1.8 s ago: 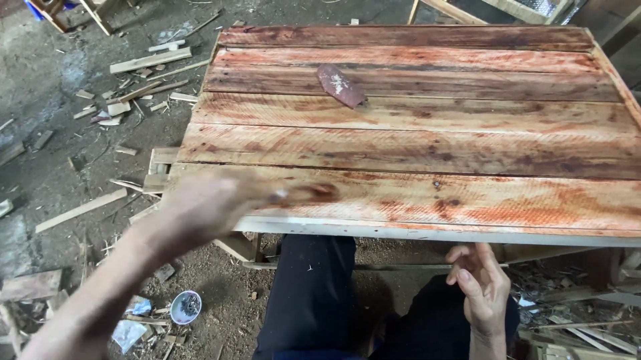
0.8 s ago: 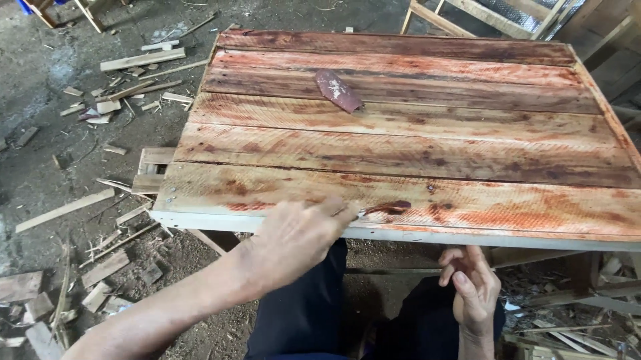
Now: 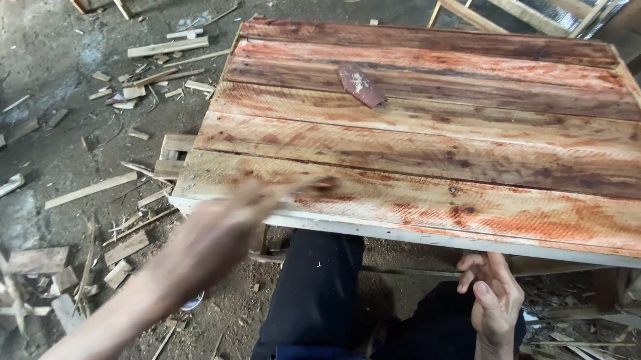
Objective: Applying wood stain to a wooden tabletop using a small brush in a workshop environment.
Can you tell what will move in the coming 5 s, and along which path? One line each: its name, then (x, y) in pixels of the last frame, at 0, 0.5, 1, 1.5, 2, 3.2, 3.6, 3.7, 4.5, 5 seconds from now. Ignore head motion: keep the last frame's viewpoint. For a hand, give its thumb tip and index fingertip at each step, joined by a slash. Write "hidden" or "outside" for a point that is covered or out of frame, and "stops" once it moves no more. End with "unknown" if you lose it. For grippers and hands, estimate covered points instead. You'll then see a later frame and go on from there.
stain-covered toothbrush: (286, 197) (316, 215) (355, 227) (315, 217) (336, 224) (411, 185) (518, 195) (475, 197) (352, 202) (236, 207)
left hand: (244, 212)/(300, 190) (276, 237)/(314, 204) (319, 251)/(345, 218) (278, 240)/(305, 213) (297, 254)/(330, 224) (410, 205)/(394, 190) (476, 181)/(491, 185) (425, 189)/(450, 197) (295, 220)/(333, 217) (183, 233)/(235, 201)
right hand: (478, 284)/(491, 240) (478, 283)/(493, 243) (482, 283)/(494, 241) (483, 284)/(489, 241) (483, 285)/(492, 241) (467, 290)/(482, 247) (474, 291)/(489, 250) (478, 293)/(490, 250) (479, 297)/(487, 252) (485, 294)/(490, 245)

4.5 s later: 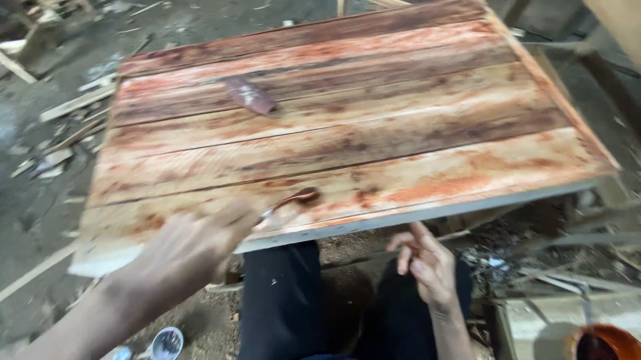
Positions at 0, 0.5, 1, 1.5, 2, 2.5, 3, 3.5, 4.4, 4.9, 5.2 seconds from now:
stain-covered toothbrush: (268, 213) (148, 254) (96, 272) (32, 286) (264, 219) (328, 255) (378, 243) (355, 233) (514, 199) (517, 199) (518, 195)
left hand: (213, 249)/(250, 234) (94, 300)/(144, 249) (63, 310)/(84, 269) outside/(8, 293) (267, 251)/(267, 242) (329, 272)/(312, 265) (302, 298)/(299, 289) (242, 260)/(235, 265) (225, 247)/(226, 234) (226, 246)/(233, 243) (226, 244)/(239, 247)
right hand: (415, 266)/(414, 221) (422, 262)/(419, 213) (430, 256)/(422, 211) (427, 253)/(417, 210) (363, 271)/(356, 242) (345, 302)/(360, 273) (390, 291)/(396, 260) (380, 259)/(374, 240) (535, 224)/(524, 211) (541, 223)/(532, 207) (536, 216)/(529, 204)

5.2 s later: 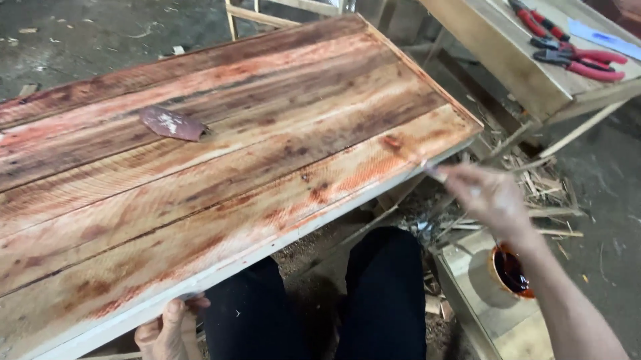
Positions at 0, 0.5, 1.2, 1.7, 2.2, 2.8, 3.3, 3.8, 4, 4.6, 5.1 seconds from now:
stain-covered toothbrush: (427, 166) (430, 172) (468, 136) (437, 174) (431, 188) (474, 135) (480, 148) (398, 207) (385, 219) (442, 194) (362, 227)
left hand: (177, 297)/(191, 295) (174, 302)/(183, 296) (169, 304)/(178, 308) (171, 300)/(199, 304) (174, 298)/(188, 295) (172, 303)/(191, 301) (169, 303)/(172, 290) (173, 298)/(196, 301) (178, 299)/(198, 306) (184, 300)/(200, 313) (184, 302)/(197, 302)
right hand: (443, 178)/(436, 171) (438, 179)/(425, 175) (479, 146)/(474, 143) (458, 189)/(448, 185) (453, 213)/(441, 202) (488, 147)/(482, 141) (491, 167)/(486, 162) (420, 234)/(410, 217) (407, 240)/(396, 223) (465, 218)/(455, 209) (394, 247)/(377, 229)

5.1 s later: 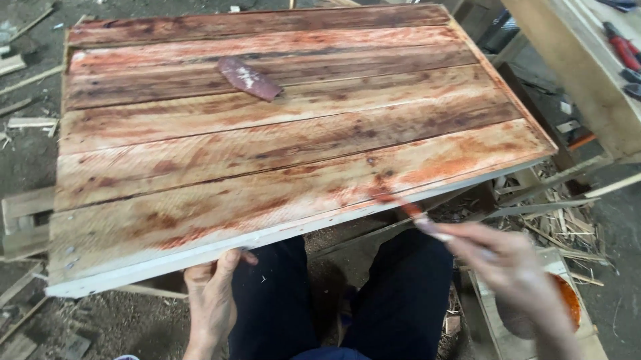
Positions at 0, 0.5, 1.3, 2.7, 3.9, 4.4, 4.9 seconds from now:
stain-covered toothbrush: (421, 221) (383, 222) (348, 210) (505, 159) (627, 344) (572, 349) (572, 343)
left hand: (235, 251)/(245, 254) (240, 253)/(251, 261) (242, 255)/(253, 266) (237, 251)/(247, 262) unknown
right hand: (451, 248)/(436, 227) (417, 240)/(405, 223) (375, 210)/(356, 205) (521, 177)/(520, 172) outside outside outside

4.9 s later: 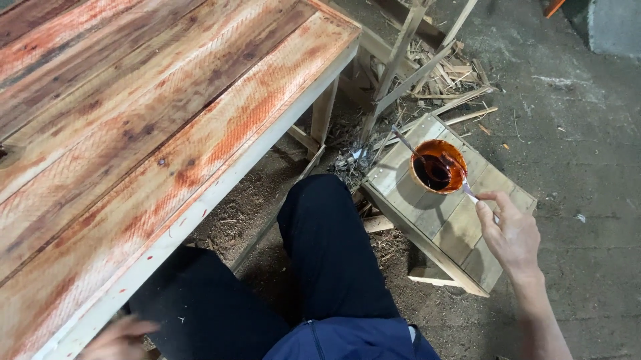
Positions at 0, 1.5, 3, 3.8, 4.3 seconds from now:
left hand: (151, 327)/(167, 307) (403, 134)/(405, 136) (401, 136)/(404, 138) (398, 137)/(402, 140) (402, 143)/(404, 146)
right hand: (482, 204)/(479, 199) (474, 215)/(472, 206) (489, 217)/(474, 207) (474, 216)/(470, 207) (491, 216)/(472, 212)

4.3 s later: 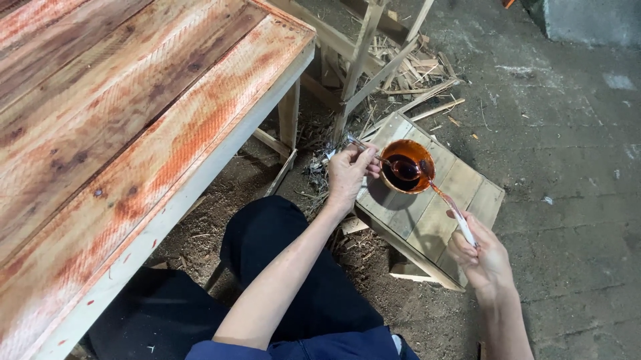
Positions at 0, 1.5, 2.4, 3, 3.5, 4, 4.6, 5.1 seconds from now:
stain-covered toothbrush: (449, 202) (422, 138) (123, 294) outside outside outside outside outside
left hand: (374, 150)/(376, 152) (236, 270)/(235, 252) outside outside outside outside outside outside
right hand: (466, 217)/(448, 214) (431, 166)/(418, 155) (173, 282)/(138, 277) outside outside outside outside outside

